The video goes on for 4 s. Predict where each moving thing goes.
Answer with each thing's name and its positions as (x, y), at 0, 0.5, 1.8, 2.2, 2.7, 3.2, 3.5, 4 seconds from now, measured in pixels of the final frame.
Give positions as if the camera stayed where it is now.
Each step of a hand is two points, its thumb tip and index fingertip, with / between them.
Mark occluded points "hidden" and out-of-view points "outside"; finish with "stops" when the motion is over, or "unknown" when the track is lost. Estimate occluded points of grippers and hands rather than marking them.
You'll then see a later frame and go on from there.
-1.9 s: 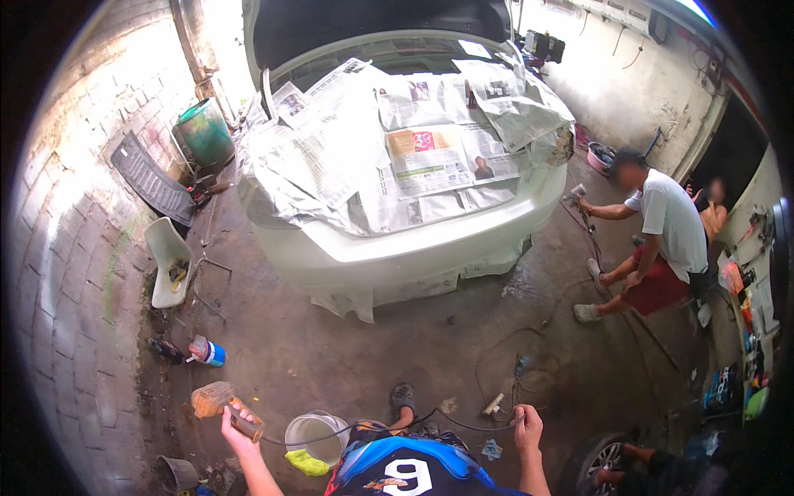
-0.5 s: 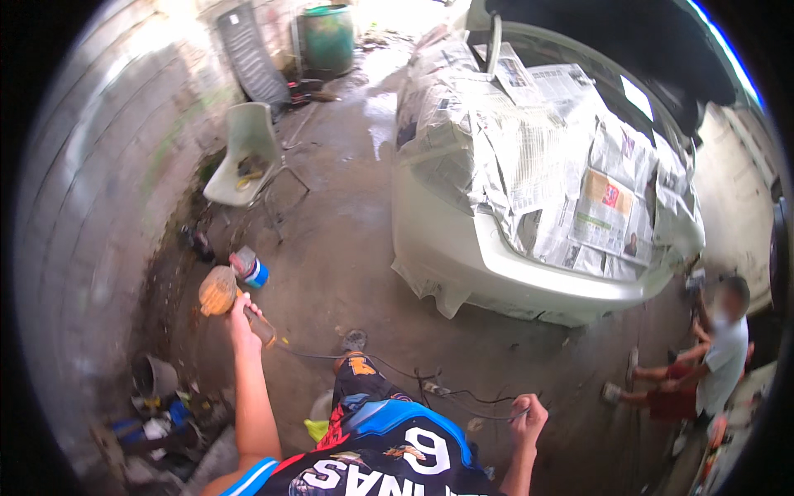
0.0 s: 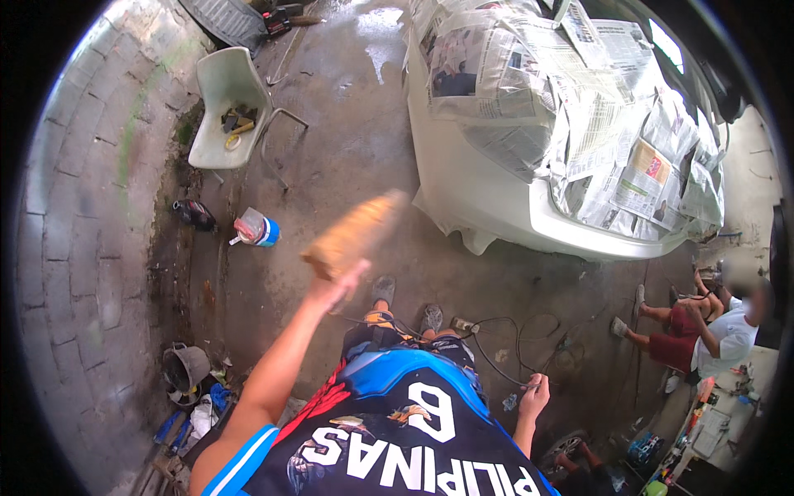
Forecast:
orange heat gun: (352, 238) (333, 166) (338, 186) (415, 271) (370, 236) (365, 193) (451, 277) (346, 152)
black power cord: (506, 376) (500, 389) (485, 414) (490, 403) (498, 395) (484, 391) (471, 381) (449, 363)
left hand: (364, 269)/(358, 267) (357, 186)/(356, 195) (354, 212)/(354, 217) (401, 289)/(403, 266) (380, 259)/(374, 262) (396, 230)/(389, 233) (438, 289)/(436, 271) (345, 168)/(345, 173)
right hand: (540, 375)/(532, 379) (517, 396)/(511, 397) (496, 412)/(503, 409) (498, 402)/(506, 399) (497, 391)/(505, 385) (486, 389)/(489, 385) (481, 393)/(479, 390) (461, 399)/(456, 398)

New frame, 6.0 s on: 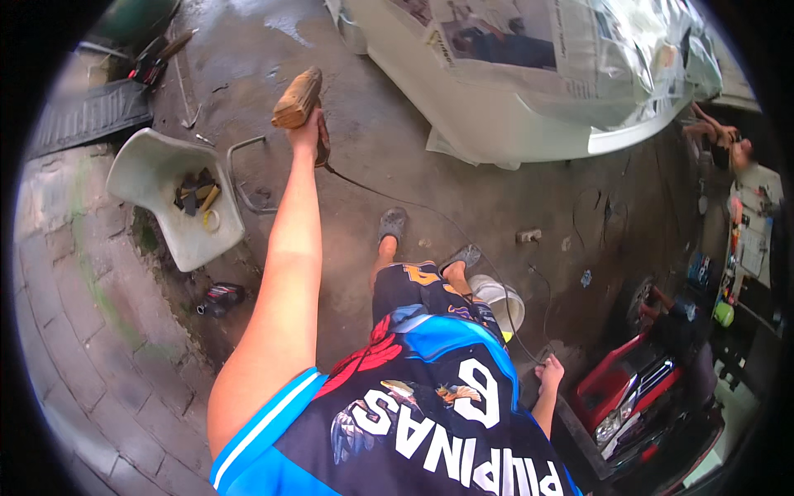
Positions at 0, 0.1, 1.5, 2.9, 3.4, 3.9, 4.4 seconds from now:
orange heat gun: (299, 103) (301, 105) (612, 224) (680, 213) (608, 271) (637, 211) (576, 236)
black power cord: (521, 341) (521, 344) (657, 308) (678, 291) (673, 288) (671, 290) (662, 272)
left hand: (322, 111)/(313, 114) (322, 111)/(319, 117) (603, 252)/(602, 242) (680, 232)/(674, 219) (610, 256)/(609, 262) (640, 223)/(633, 215) (584, 232)/(582, 237)
right hand: (548, 361)/(550, 355) (549, 360)/(550, 354) (684, 306)/(686, 296) (686, 268)/(683, 262) (682, 266)/(680, 260) (678, 271)/(675, 265) (674, 278)/(671, 272)

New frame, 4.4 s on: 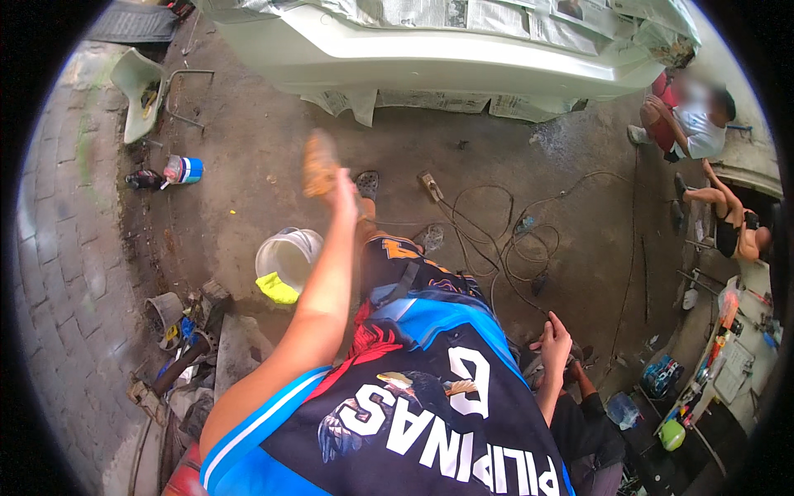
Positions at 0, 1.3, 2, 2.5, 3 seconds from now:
orange heat gun: (321, 166) (381, 127) (245, 275) (263, 314) (284, 330)
black power cord: (527, 304) (509, 325) (496, 396) outside outside
beige power strip: (431, 186) (431, 186) (431, 186) (471, 469) (483, 471)
left hand: (344, 170)/(341, 175) (396, 158)/(389, 157) (254, 289)/(256, 289) (269, 320)/(274, 326) (291, 335)/(293, 338)
right hand: (548, 324)/(550, 314) (526, 315)/(523, 307) (524, 382)/(526, 365) outside/(551, 493) outside

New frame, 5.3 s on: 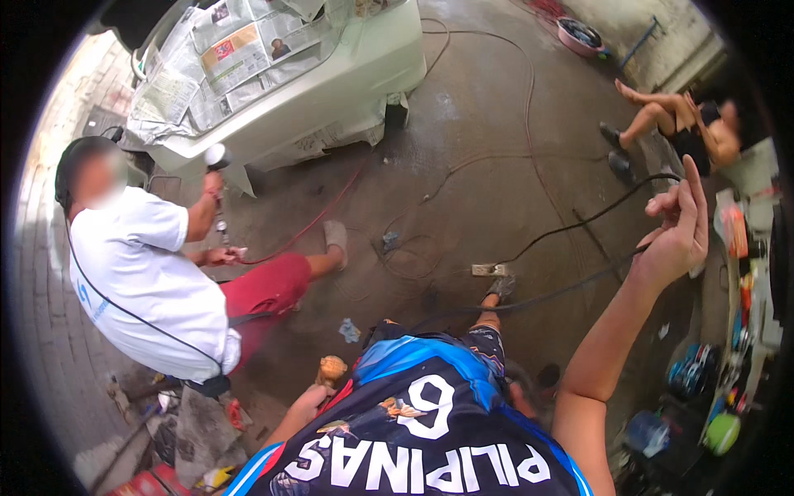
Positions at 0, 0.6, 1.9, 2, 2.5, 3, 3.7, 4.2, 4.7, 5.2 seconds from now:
orange heat gun: (330, 372) (479, 228) (557, 20) (557, 19) outside (509, 34) outside outside outside outside
black power cord: (583, 280) (632, 115) (570, 30) (569, 31) (572, 18) (561, 12) (540, 8) (552, 32) (548, 27) (555, 28)
beige power strip: (489, 269) (576, 91) outside outside (519, 21) (516, 35) (503, 79) stops
left hand: (333, 390)/(333, 390) (487, 247)/(483, 250) (574, 29)/(564, 23) (573, 28)/(564, 22) (553, 6)/(548, 5) (513, 36)/(513, 38) outside outside (489, 0)/(491, 1) outside
right hand: (690, 189)/(687, 161) (641, 56)/(634, 44) (559, 8)/(553, 8) (558, 10)/(553, 9) outside outside outside (546, 21)/(543, 23) (544, 18)/(539, 21) (563, 21)/(559, 23)

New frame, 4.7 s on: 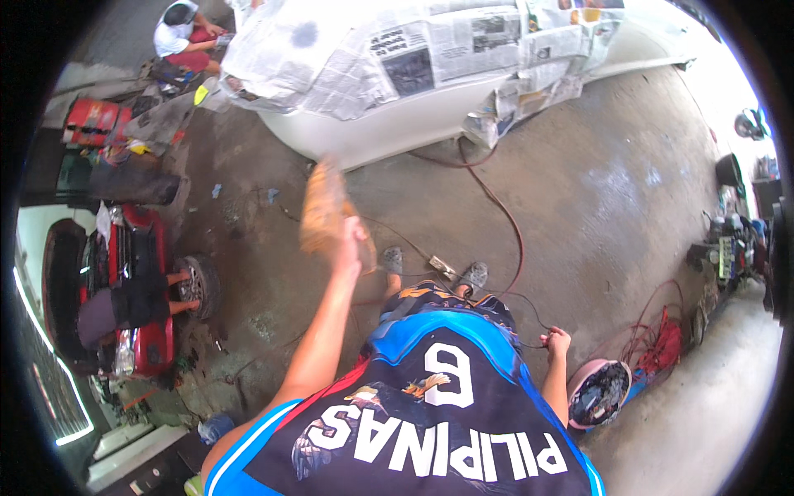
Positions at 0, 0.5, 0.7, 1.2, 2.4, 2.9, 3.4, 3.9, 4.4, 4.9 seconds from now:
orange heat gun: (325, 211) (481, 181) (382, 213) (389, 215) (431, 229) (358, 240) (378, 225) (442, 219) (373, 220) (463, 202)
black power cord: (533, 342) (539, 355) (539, 352) (548, 318) (540, 323) (536, 315) (542, 318) (542, 320) (542, 337) (534, 323)
left hand: (355, 219)/(351, 223) (493, 207)/(488, 210) (404, 235)/(403, 239) (408, 227)/(408, 236) (441, 238)/(440, 243) (376, 248)/(377, 255) (397, 235)/(397, 241) (446, 236)/(444, 237) (397, 227)/(396, 234) (468, 225)/(461, 214)
right hand: (552, 336)/(551, 328) (553, 372)/(552, 363) (553, 364)/(552, 356) (562, 346)/(563, 337) (566, 354)/(566, 346) (560, 341)/(559, 334) (552, 340)/(552, 331) (550, 336)/(550, 327) (555, 323)/(553, 312) (548, 338)/(548, 331)

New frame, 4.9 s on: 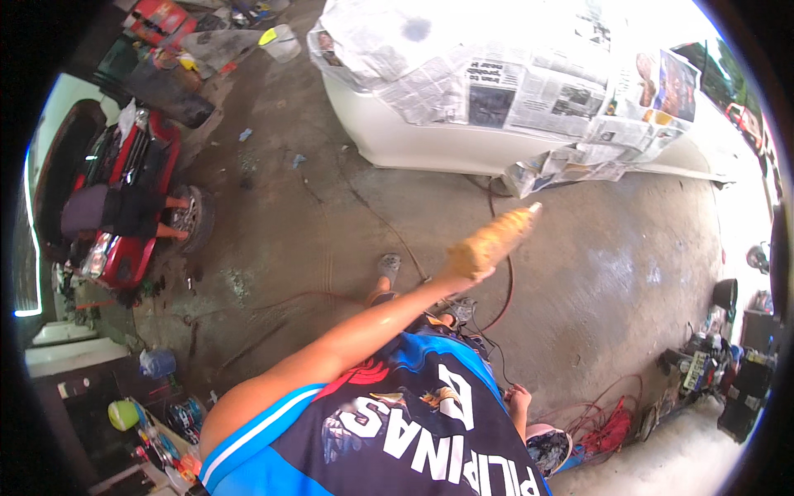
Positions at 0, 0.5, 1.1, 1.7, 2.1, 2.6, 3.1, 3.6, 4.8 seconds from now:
orange heat gun: (491, 243) (264, 166) (244, 129) (273, 164) (273, 156) (265, 133) (313, 202) (327, 208) (211, 282)
black power cord: (504, 372) (483, 345) (445, 354) (405, 362) (396, 380) (393, 390) (394, 386) (387, 385) (269, 374)
beige power strip: (434, 291) (434, 291) (434, 291) (434, 291) (434, 291) (434, 291) (434, 291) (434, 291) (391, 303)
left hand: (489, 265)/(485, 253) (287, 183)/(286, 185) (255, 144)/(254, 150) (269, 185)/(268, 188) (273, 176)/(272, 180) (273, 146)/(273, 150) (307, 215)/(302, 221) (323, 224)/(318, 228) (214, 285)/(214, 289)
right hand: (512, 390)/(513, 383) (481, 370)/(484, 364) (429, 388)/(431, 383) (400, 386)/(410, 384) (396, 390)/(407, 388) (390, 403)/(402, 404) (389, 407)/(401, 408) (385, 401)/(397, 402) (304, 386)/(315, 376)

